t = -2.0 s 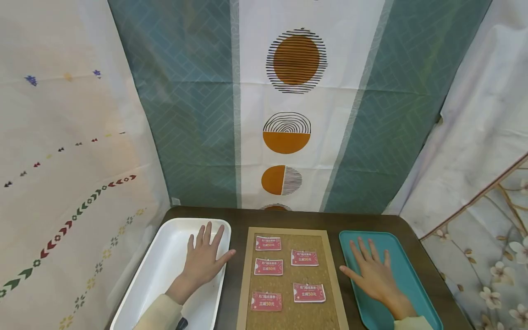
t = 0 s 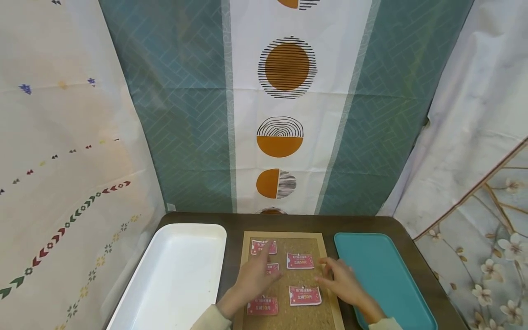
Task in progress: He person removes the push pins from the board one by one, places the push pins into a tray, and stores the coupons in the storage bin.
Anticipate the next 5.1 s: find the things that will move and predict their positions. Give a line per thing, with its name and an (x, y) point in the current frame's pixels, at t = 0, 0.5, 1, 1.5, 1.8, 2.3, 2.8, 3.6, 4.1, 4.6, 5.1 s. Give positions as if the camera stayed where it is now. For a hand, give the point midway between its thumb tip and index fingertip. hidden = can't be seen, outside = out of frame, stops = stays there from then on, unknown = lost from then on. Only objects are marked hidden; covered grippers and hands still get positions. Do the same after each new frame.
left hand: (276, 256) (283, 266) (289, 279) (293, 284) (293, 287) (293, 292) stops
right hand: (313, 270) (309, 274) (305, 282) (300, 287) stops

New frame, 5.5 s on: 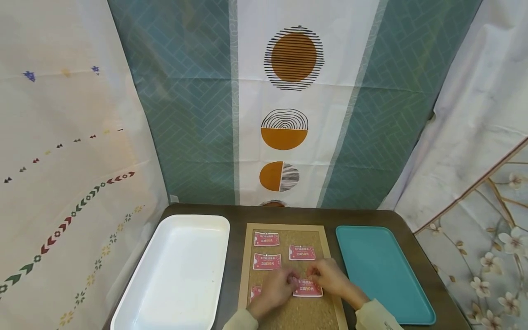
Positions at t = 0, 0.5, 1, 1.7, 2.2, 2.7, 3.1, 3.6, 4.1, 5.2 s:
pink coupon: (307, 289) (304, 280) (299, 268) (281, 254) (271, 247) (256, 246) (247, 248) (235, 247) (221, 247) (205, 257)
small metal push pin: (309, 276) (314, 269) (326, 266) (338, 264) (345, 264) (352, 265) (356, 265) (357, 268) (360, 269) (360, 274)
left hand: (297, 283) (293, 273) (287, 263) (270, 250) (260, 243) (245, 242) (237, 245) (220, 246) (205, 247) (190, 255)
right hand: (308, 279) (312, 270) (324, 264) (337, 265) (343, 265) (350, 266) (353, 267) (355, 270) (357, 271) (358, 276)

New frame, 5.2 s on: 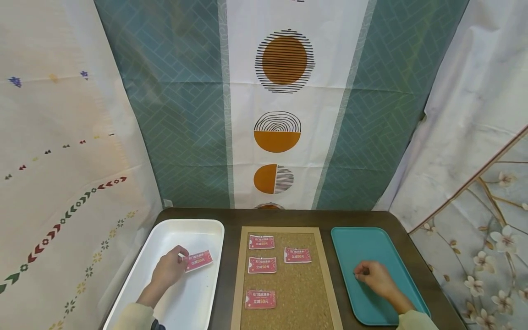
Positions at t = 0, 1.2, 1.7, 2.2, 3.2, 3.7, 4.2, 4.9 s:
left hand: (184, 260) (188, 259) (204, 252) (222, 247) (247, 247) (257, 250) (262, 249) (271, 249)
right hand: (353, 277) (351, 270) (342, 266) (336, 263) (319, 256) (311, 254) (307, 252) (300, 249)

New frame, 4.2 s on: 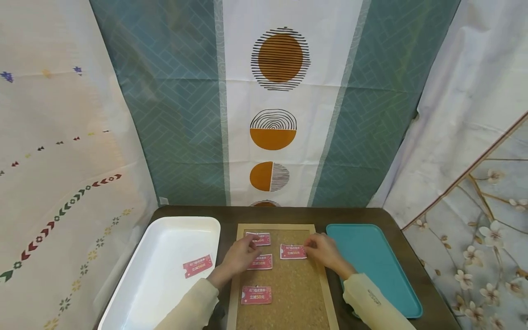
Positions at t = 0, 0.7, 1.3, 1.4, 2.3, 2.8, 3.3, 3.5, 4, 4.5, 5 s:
left hand: (258, 246) (267, 245) (275, 249) (275, 249) (280, 248) stops
right hand: (302, 249) (295, 246) (291, 247) stops

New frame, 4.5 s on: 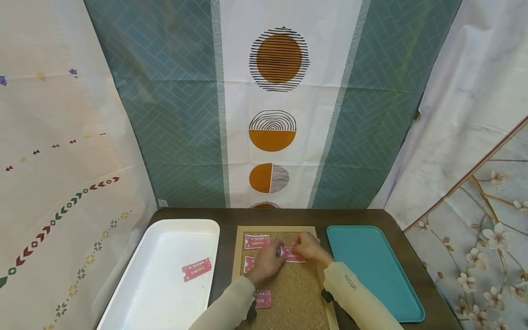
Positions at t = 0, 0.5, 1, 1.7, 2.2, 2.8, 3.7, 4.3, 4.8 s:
pink coupon: (293, 255) (293, 255) (293, 255) (292, 255) (291, 254) (284, 248) (273, 241) (266, 241) (259, 235)
small metal push pin: (292, 247) (293, 246) (293, 247) (293, 246) (299, 247) (304, 246) (317, 251) (328, 256) (337, 261)
left hand: (283, 252) (283, 252) (283, 252) (283, 252) (282, 248) (272, 243) (262, 237) (255, 236) (249, 230)
right hand: (290, 250) (290, 250) (290, 249) (291, 249) (298, 248) (302, 249) (315, 254) (325, 258) (335, 262)

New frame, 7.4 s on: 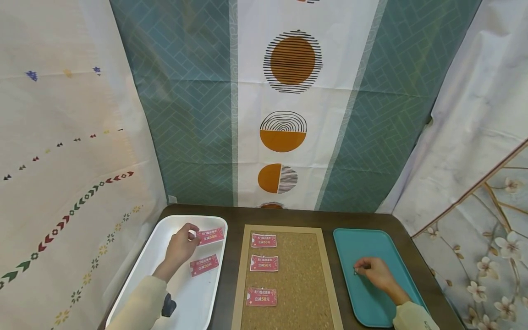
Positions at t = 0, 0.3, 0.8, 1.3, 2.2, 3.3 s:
pink coupon: (210, 236) (207, 246) (206, 255) stops
left hand: (195, 236) (193, 244) (193, 252) (199, 245) (220, 246) (249, 260)
right hand: (353, 270) (354, 271) (354, 270) (346, 267) (327, 271) (297, 275)

